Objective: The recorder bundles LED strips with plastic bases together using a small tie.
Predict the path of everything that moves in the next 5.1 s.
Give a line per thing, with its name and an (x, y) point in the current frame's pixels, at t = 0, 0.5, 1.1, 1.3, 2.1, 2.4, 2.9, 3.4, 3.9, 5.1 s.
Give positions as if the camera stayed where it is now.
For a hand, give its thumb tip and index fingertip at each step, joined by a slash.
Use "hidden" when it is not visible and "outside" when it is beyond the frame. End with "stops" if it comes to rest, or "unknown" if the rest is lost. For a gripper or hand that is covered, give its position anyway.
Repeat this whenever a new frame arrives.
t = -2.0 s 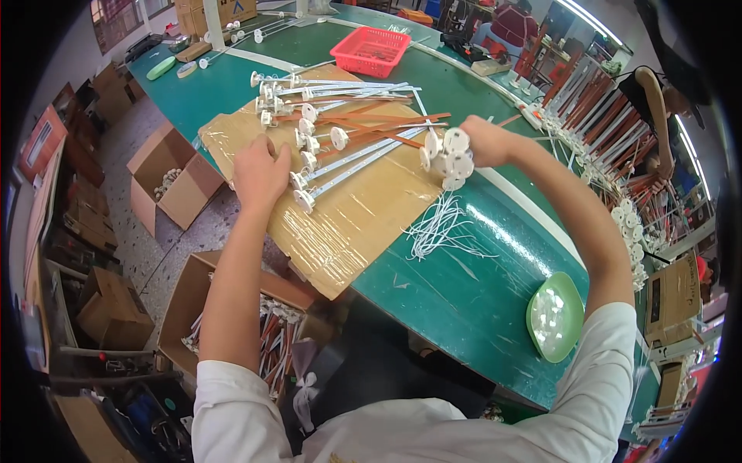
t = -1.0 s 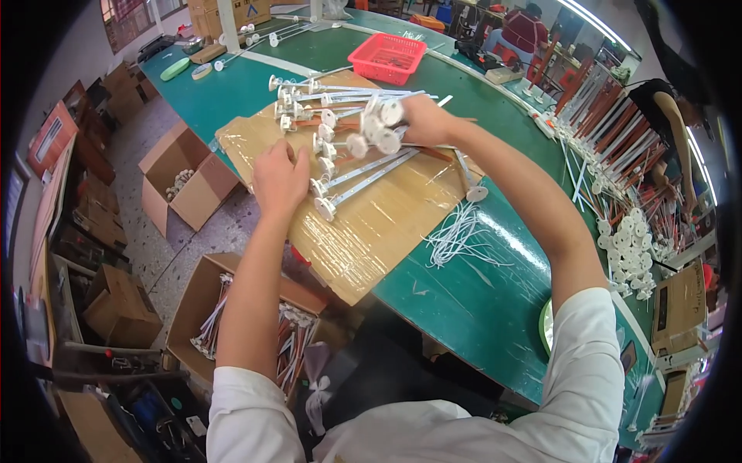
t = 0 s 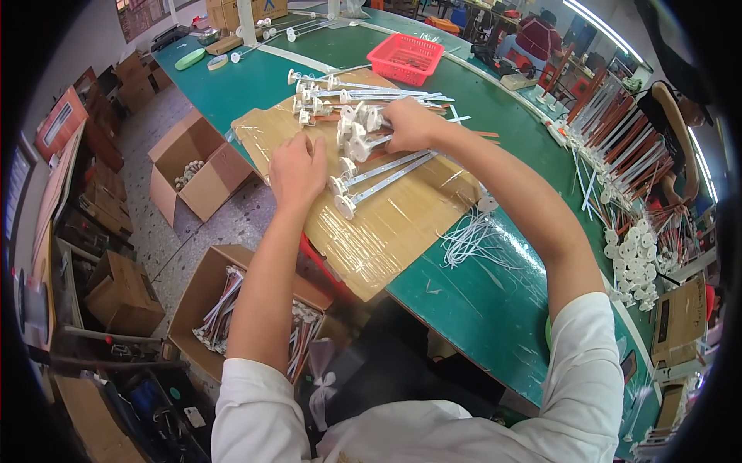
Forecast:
bundle of LED strips with white plastic bases: (383, 128) (419, 75) (496, 181) (501, 158) (379, 130) (390, 144) (396, 190) (400, 199) (396, 196) (593, 185)
left hand: (321, 140)/(308, 155) (323, 136)/(312, 152) (322, 135)/(311, 153) (324, 135)/(313, 154) (326, 134)/(317, 151) (323, 134)/(316, 152) (332, 133)/(319, 154) (347, 148)/(325, 162) (348, 145)/(326, 160) (543, 217)/(532, 147)
right hand: (388, 149)/(392, 129) (409, 91)/(396, 73) (492, 193)/(487, 179) (495, 167)/(489, 137) (381, 153)/(380, 130) (396, 159)/(388, 146) (398, 203)/(378, 175) (408, 208)/(387, 193) (401, 201)/(390, 184) (565, 213)/(569, 215)

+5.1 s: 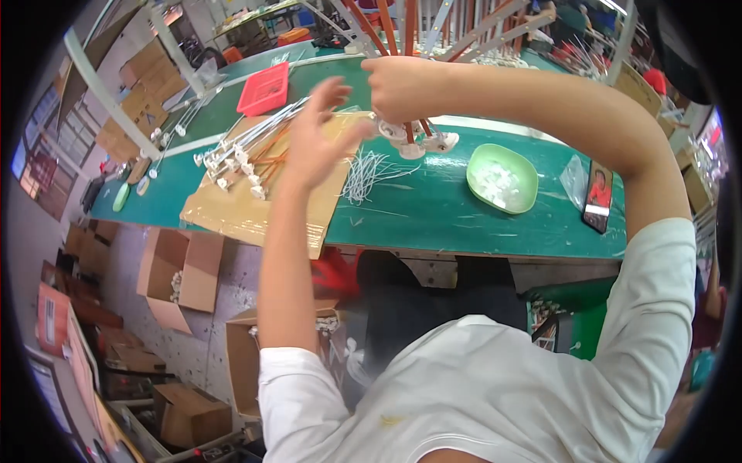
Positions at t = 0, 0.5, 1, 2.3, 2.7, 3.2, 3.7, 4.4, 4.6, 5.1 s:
bundle of LED strips with white plastic bases: (406, 75) (432, 92) (425, 82) (461, 54) (445, 115) (404, 177) (324, 241) (322, 258) (307, 273) (330, 284)
left hand: (366, 124)/(339, 92) (450, 129)/(430, 106) (448, 71)/(435, 72) outside (477, 152)/(456, 100) (428, 189)/(411, 157) (325, 262)/(352, 256) (338, 280)/(356, 279) (304, 280)/(334, 288) (325, 290)/(352, 302)
right hand: (403, 108)/(406, 107) (424, 105)/(429, 103) (449, 5)/outside (413, 41)/(424, 9) (410, 38)/(415, 55) (362, 84)/(356, 101) (284, 232)/(297, 228) (294, 261)/(308, 253) (328, 222)/(338, 210) (370, 182)/(378, 183)

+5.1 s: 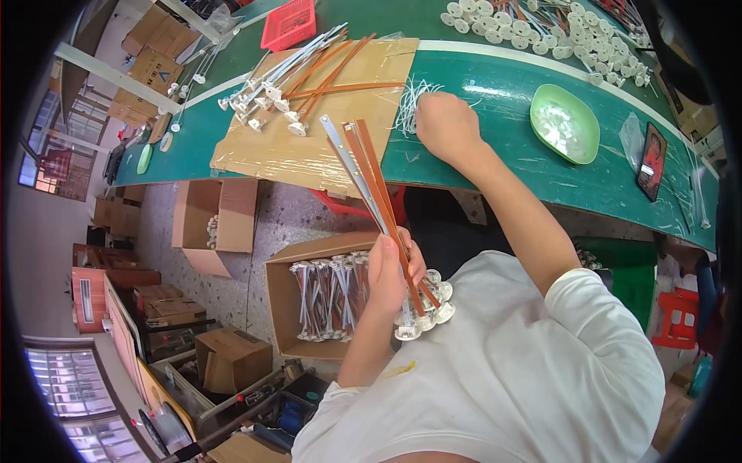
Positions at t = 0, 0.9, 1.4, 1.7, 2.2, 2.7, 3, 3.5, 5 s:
bundle of LED strips with white plastic bases: (386, 226) (549, 248) (559, 260) (544, 258) (579, 271) (574, 263) (573, 251) (556, 248) (560, 257)
small white twist tie: hidden (554, 260) (555, 265) (556, 268) (577, 278) (572, 280) (575, 260) (560, 257) (555, 271)
left hand: (382, 234)/(409, 245) (548, 254)/(568, 249) (569, 287)/(567, 274) (546, 266)/(549, 271) (568, 285)/(570, 271) (566, 296)/(578, 268) (571, 272)/(576, 244) (560, 253)/(563, 248) (555, 275)/(559, 256)
right hand: (422, 113)/(431, 115) (580, 265)/(580, 254) (552, 313)/(548, 294) (565, 299)/(566, 279) (579, 303)/(584, 285) (578, 287)/(585, 281) (581, 268)/(591, 261) (578, 272)/(585, 268) (565, 279)/(571, 272)

